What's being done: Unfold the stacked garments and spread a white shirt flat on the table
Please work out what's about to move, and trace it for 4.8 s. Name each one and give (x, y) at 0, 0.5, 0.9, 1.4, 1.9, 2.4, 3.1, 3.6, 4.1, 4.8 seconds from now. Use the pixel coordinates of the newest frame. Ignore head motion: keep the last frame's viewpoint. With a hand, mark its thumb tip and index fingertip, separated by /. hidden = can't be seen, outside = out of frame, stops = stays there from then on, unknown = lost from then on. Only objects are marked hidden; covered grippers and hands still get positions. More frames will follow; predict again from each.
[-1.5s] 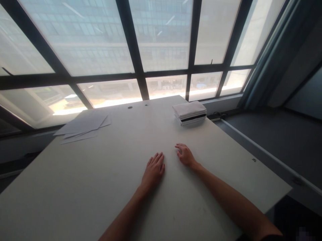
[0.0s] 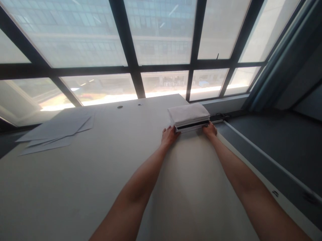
white garment: (188, 113) (181, 120) (156, 136) (66, 174) outside outside outside (13, 219) outside outside
off-white garment: hidden hidden hidden hidden hidden hidden hidden (132, 154) (146, 152) (146, 152)
dark navy garment: (193, 125) (185, 132) (162, 149) (86, 189) (4, 217) (26, 207) (27, 210) (131, 174) (123, 206) (123, 206)
left hand: (180, 132)/(176, 128) (171, 141)/(170, 136) (145, 160)/(145, 155) (51, 210)/(58, 199) outside outside/(6, 196) outside outside unknown
right hand: (203, 126)/(205, 122) (200, 135)/(199, 130) (183, 150)/(181, 141) (123, 195)/(121, 174) (63, 214)/(65, 192) (67, 212)/(67, 193) (67, 188)/(73, 182) (156, 140)/(158, 141) (170, 149)/(169, 141) (51, 212)/(64, 222)

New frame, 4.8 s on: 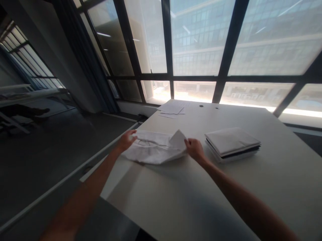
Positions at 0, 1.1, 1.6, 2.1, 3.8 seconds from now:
white garment: (155, 147) (152, 142) (137, 158) stops
off-white garment: (232, 140) (234, 137) (224, 139) (207, 133) (155, 131)
left hand: (136, 138)/(136, 133) (140, 137)/(139, 134) (190, 155)/(192, 151) (191, 135)/(190, 133) unknown
right hand: (185, 140)/(187, 147) (218, 151)/(220, 142) (225, 135)/(227, 143) (227, 125)/(225, 132) (183, 120)/(182, 116)

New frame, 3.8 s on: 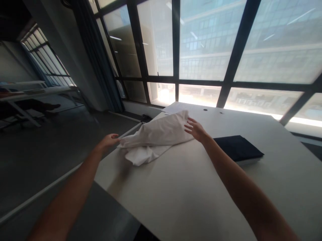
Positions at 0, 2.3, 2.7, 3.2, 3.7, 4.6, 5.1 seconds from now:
off-white garment: (160, 131) (176, 125) stops
dark navy garment: (237, 148) (187, 152) (184, 151) (188, 128) (157, 117) (160, 131) (160, 131)
right hand: (188, 122)/(187, 118) (214, 143)/(212, 145) (206, 163)/(201, 157) unknown

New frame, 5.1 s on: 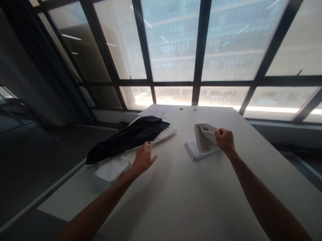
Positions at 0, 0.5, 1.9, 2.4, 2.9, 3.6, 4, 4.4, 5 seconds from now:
off-white garment: (206, 137) (201, 154) (188, 158) (153, 145) (125, 135) (133, 136) stops
white shirt: (199, 152) (199, 152) (199, 152) (199, 152) (199, 152) (201, 146) (199, 146) (196, 147) (178, 148)
left hand: (157, 156)/(153, 143) (174, 142)/(172, 139) (152, 166)/(154, 156) unknown
right hand: (217, 131)/(217, 137) (216, 122)/(216, 129) (229, 150)/(223, 149) unknown

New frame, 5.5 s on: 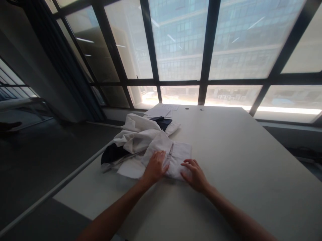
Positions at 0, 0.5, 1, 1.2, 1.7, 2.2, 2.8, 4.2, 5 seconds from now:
white shirt: (170, 157) (163, 149) (130, 125) (139, 129) (139, 132) (135, 134) (125, 136) (127, 134) (146, 139)
right hand: (184, 173)/(181, 165) (195, 152)/(194, 159) (166, 124)/(165, 119) (175, 141)/(173, 138) (200, 155)/(196, 151) (207, 158)/(204, 154) (207, 159)/(203, 155) (212, 157)/(210, 152) (211, 156)/(210, 151)

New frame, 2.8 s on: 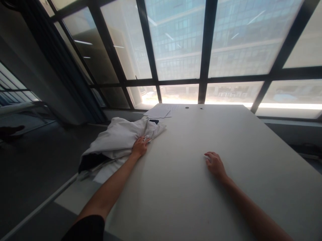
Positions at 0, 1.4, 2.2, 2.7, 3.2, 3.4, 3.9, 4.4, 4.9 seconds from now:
white shirt: (123, 138) (123, 137) (138, 143) (153, 151) (179, 154) (201, 152) stops
left hand: (146, 144)/(150, 139) (147, 140)/(146, 136) (185, 154)/(189, 149) (200, 178)/(205, 163) (196, 168)/(198, 160) (195, 167)/(198, 159) (195, 166)/(197, 158) (182, 153)/(183, 147) (177, 131)/(176, 128)
right hand: (208, 159)/(204, 155) (213, 157)/(211, 151) (212, 156)/(211, 150) (204, 156)/(204, 149) (233, 156)/(232, 151) (256, 159)/(255, 156) (231, 153)/(227, 148) (226, 157)/(231, 151) (233, 138)/(232, 136)

